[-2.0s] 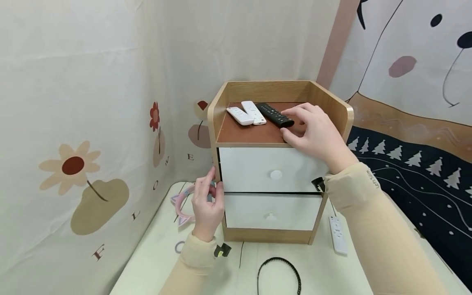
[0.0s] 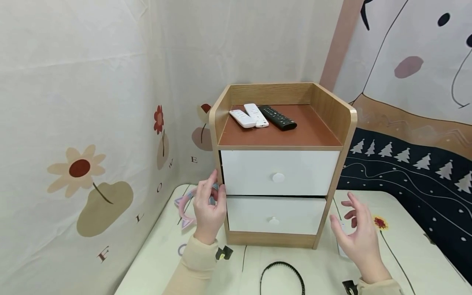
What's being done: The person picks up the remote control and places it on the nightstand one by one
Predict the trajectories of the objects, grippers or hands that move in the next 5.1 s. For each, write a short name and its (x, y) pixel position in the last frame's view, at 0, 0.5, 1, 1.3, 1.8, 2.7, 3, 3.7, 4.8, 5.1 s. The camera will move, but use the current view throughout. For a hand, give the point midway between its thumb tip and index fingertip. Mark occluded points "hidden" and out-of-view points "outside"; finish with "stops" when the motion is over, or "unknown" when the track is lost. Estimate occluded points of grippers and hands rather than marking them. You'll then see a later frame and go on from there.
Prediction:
white remote control with red button: (343, 238) (343, 238) (343, 238) (343, 238) (342, 239) (342, 239) (341, 236) (341, 230) (357, 201) (374, 185)
right hand: (335, 207) (334, 216) (330, 225) (331, 228) (331, 233) (336, 245) (337, 242) (336, 235) (351, 211) (366, 202)

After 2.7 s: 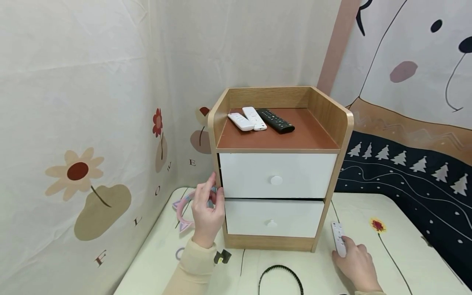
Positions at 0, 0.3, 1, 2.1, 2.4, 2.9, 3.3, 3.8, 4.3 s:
white remote control with red button: (340, 241) (340, 238) (339, 232) (354, 203) (370, 187) (353, 178) (337, 161) (326, 148) (320, 140)
right hand: (334, 247) (336, 244) (335, 238) (349, 213) (364, 204) (352, 195) (337, 176) (325, 161) (320, 149)

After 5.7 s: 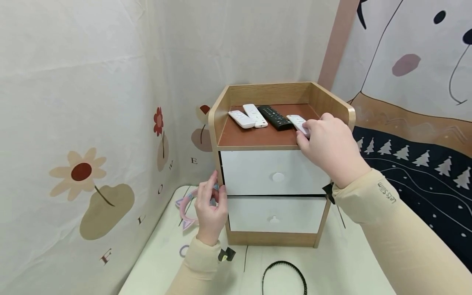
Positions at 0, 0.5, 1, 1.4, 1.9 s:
white remote control with red button: (302, 127) (298, 123) (294, 119) (292, 117) (290, 116)
right hand: (297, 131) (294, 126) (291, 121) (288, 119) (287, 119)

